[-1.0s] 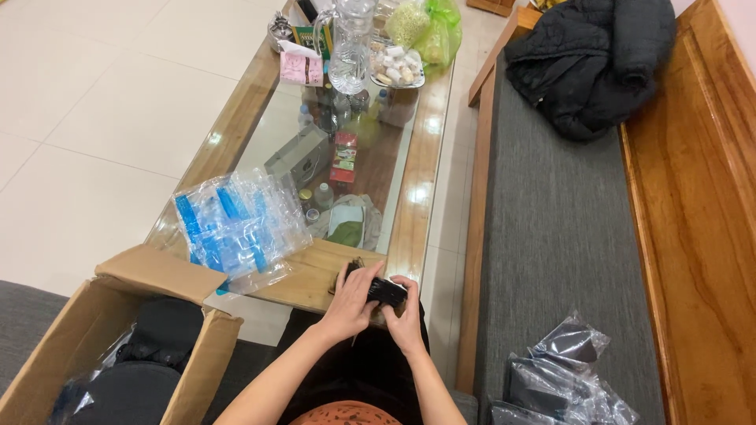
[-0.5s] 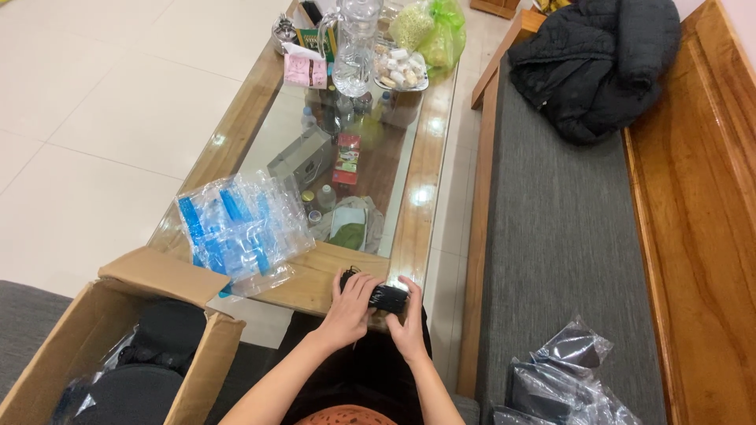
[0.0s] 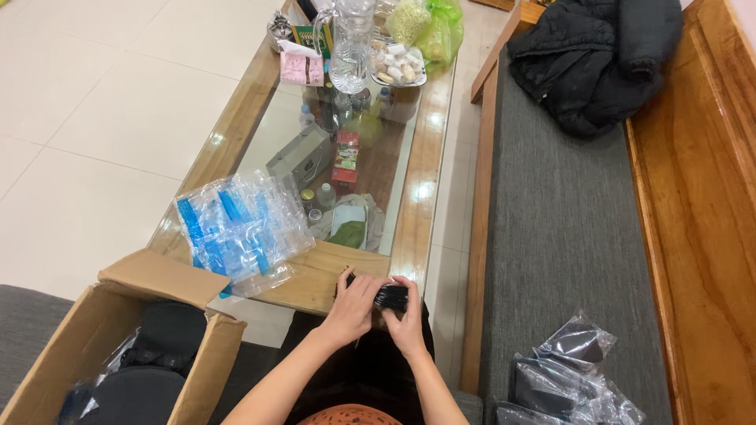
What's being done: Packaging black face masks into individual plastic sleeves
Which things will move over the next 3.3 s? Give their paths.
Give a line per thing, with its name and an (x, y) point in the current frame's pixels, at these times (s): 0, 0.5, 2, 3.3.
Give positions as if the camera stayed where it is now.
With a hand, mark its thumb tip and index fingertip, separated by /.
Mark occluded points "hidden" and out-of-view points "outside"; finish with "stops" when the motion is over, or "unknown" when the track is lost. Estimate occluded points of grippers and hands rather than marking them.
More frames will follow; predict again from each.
left hand: (363, 308)/(389, 282) (372, 311)/(394, 283) (368, 303)/(390, 277) (374, 283)/(374, 272)

